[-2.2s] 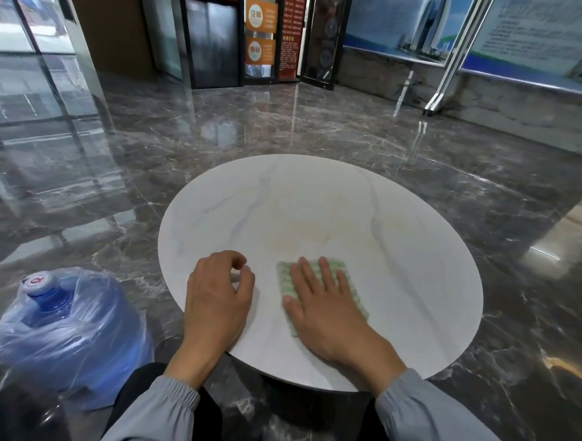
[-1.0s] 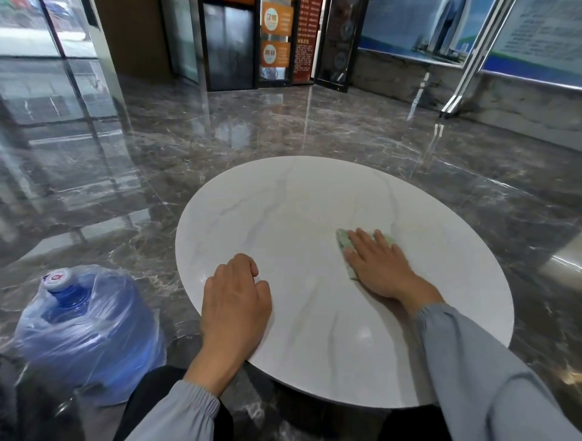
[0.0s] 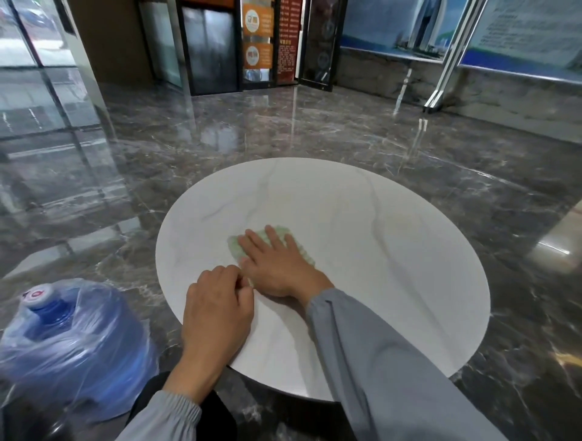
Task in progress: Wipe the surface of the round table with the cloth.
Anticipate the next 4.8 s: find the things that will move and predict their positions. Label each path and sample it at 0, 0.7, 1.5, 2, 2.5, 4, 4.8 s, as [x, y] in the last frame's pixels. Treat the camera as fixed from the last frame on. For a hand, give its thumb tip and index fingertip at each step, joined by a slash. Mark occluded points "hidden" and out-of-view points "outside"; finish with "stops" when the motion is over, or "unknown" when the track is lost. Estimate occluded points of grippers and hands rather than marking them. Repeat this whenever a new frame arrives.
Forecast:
green checkered cloth: [268, 254] [320, 246] [289, 255] [310, 226] [281, 255] [353, 299] [391, 321]
left hand: [240, 288]/[240, 294] [250, 294]/[247, 296] [262, 299]/[256, 291] [249, 278]/[250, 279] [246, 281]/[245, 285] stops
right hand: [246, 255]/[244, 234] [298, 241]/[300, 223] [268, 258]/[260, 236] [290, 225]/[285, 209] [257, 261]/[247, 238] [329, 297]/[325, 266] [363, 320]/[357, 286]

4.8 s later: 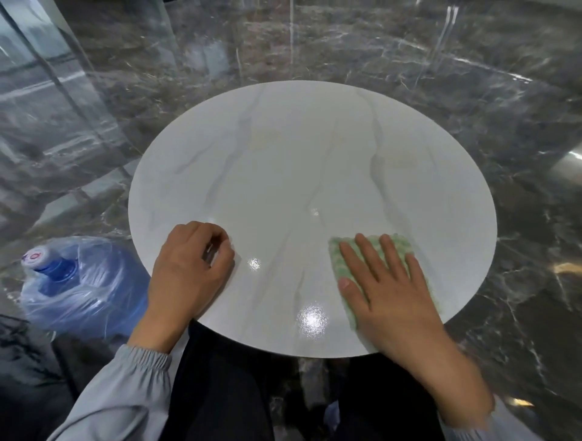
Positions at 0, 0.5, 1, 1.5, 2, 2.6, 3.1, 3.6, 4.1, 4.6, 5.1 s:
green checkered cloth: [379, 277] [344, 240] [323, 276] [385, 261] [330, 198] [295, 241] [371, 258] [306, 191] [345, 281] [293, 193] [336, 274]
right hand: [349, 278]/[346, 240] [315, 240]/[311, 207] [289, 289]/[282, 254] [353, 261]/[352, 224] [303, 197]/[301, 173] [265, 245]/[256, 214] [339, 263]/[330, 230] [281, 192]/[277, 169] [312, 298]/[308, 265] [268, 194]/[264, 170] [300, 297]/[291, 263]

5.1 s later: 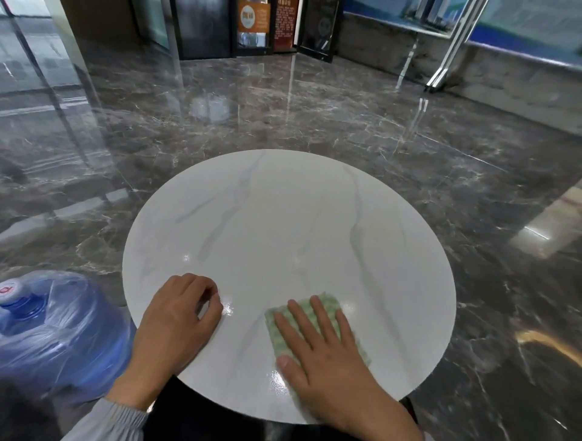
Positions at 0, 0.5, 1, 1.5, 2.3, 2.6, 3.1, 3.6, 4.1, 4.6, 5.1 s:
green checkered cloth: [316, 336] [329, 299] [359, 365] [408, 308] [419, 306] [366, 342] [407, 267] [430, 284] [366, 299] [367, 257] [421, 257]
left hand: [214, 299]/[214, 299] [252, 316]/[255, 312] [277, 344]/[273, 337] [278, 343]/[275, 335] [276, 343]/[272, 335] [274, 343]/[270, 334] [275, 340]/[272, 331] [278, 340]/[271, 330] [278, 339]/[273, 332] [277, 340]/[272, 331] [291, 314]/[285, 297]
right hand: [280, 357]/[274, 322] [302, 299]/[302, 268] [327, 365]/[326, 322] [380, 300]/[383, 274] [394, 298]/[399, 274] [336, 344]/[333, 304] [384, 264]/[388, 244] [409, 280]/[411, 257] [344, 303]/[337, 272] [344, 256]/[345, 233] [401, 253]/[404, 236]

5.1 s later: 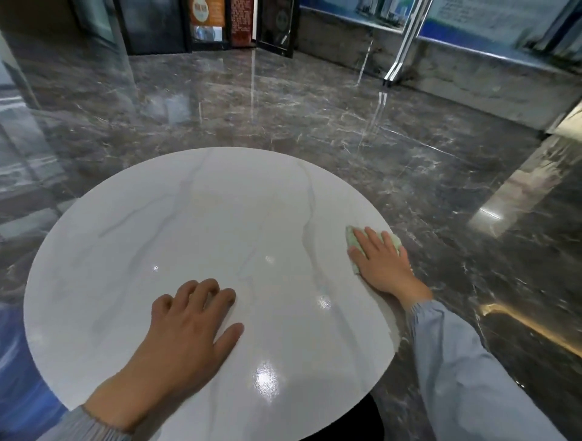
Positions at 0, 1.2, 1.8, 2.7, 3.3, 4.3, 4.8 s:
green checkered cloth: [375, 250] [301, 255] [349, 207] [331, 198] [360, 208] [329, 211] [259, 242]
right hand: [354, 248]/[358, 230] [278, 258]/[273, 234] [329, 206]/[333, 193] [313, 198]/[316, 185] [342, 207]/[345, 195] [316, 212]/[314, 197] [242, 246]/[234, 224]

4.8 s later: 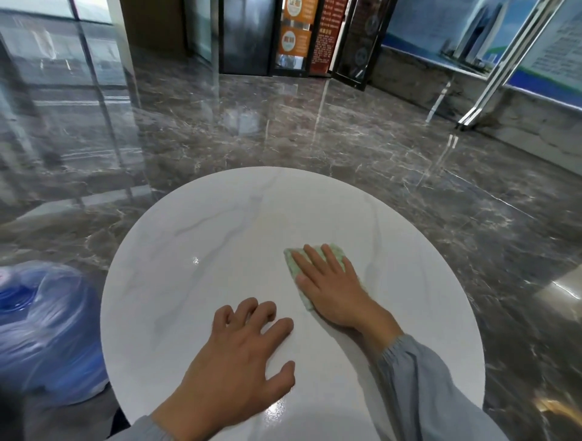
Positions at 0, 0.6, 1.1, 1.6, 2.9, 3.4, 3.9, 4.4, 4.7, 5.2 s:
green checkered cloth: [320, 275] [325, 251] [389, 282] [327, 311] [403, 368] [346, 425] [427, 374] [407, 426] [405, 418] [415, 381]
left hand: [291, 370]/[283, 339] [291, 367]/[282, 337] [288, 368]/[283, 340] [289, 365]/[282, 337] [290, 367]/[285, 337] [290, 366]/[285, 335] [280, 359]/[283, 334] [280, 353]/[284, 333] [278, 352]/[284, 333] [270, 340]/[279, 322]
right hand: [302, 274]/[297, 249] [306, 250]/[305, 230] [372, 280]/[371, 257] [303, 310]/[301, 278] [382, 364]/[376, 324] [307, 427]/[308, 368] [401, 365]/[402, 328] [384, 429]/[375, 376] [370, 411]/[368, 358] [390, 373]/[390, 333]

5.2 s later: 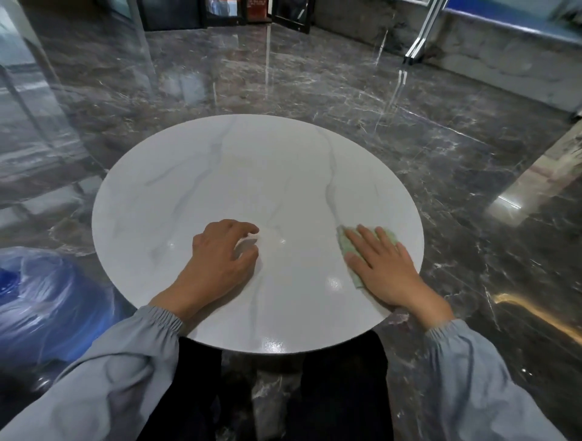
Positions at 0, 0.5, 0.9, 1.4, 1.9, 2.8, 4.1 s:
green checkered cloth: [371, 256] [280, 279] [260, 260] [324, 201] [242, 240] [170, 219] [166, 249]
left hand: [252, 245]/[257, 234] [186, 250]/[189, 248] [187, 249]/[189, 248] [182, 244]/[187, 243] [130, 232]/[140, 217] [78, 234]/[94, 212] [72, 237]/[78, 217]
right hand: [352, 253]/[349, 228] [260, 289]/[244, 260] [238, 277]/[224, 247] [306, 202]/[305, 183] [229, 248]/[212, 225] [144, 227]/[129, 208] [142, 271]/[117, 247]

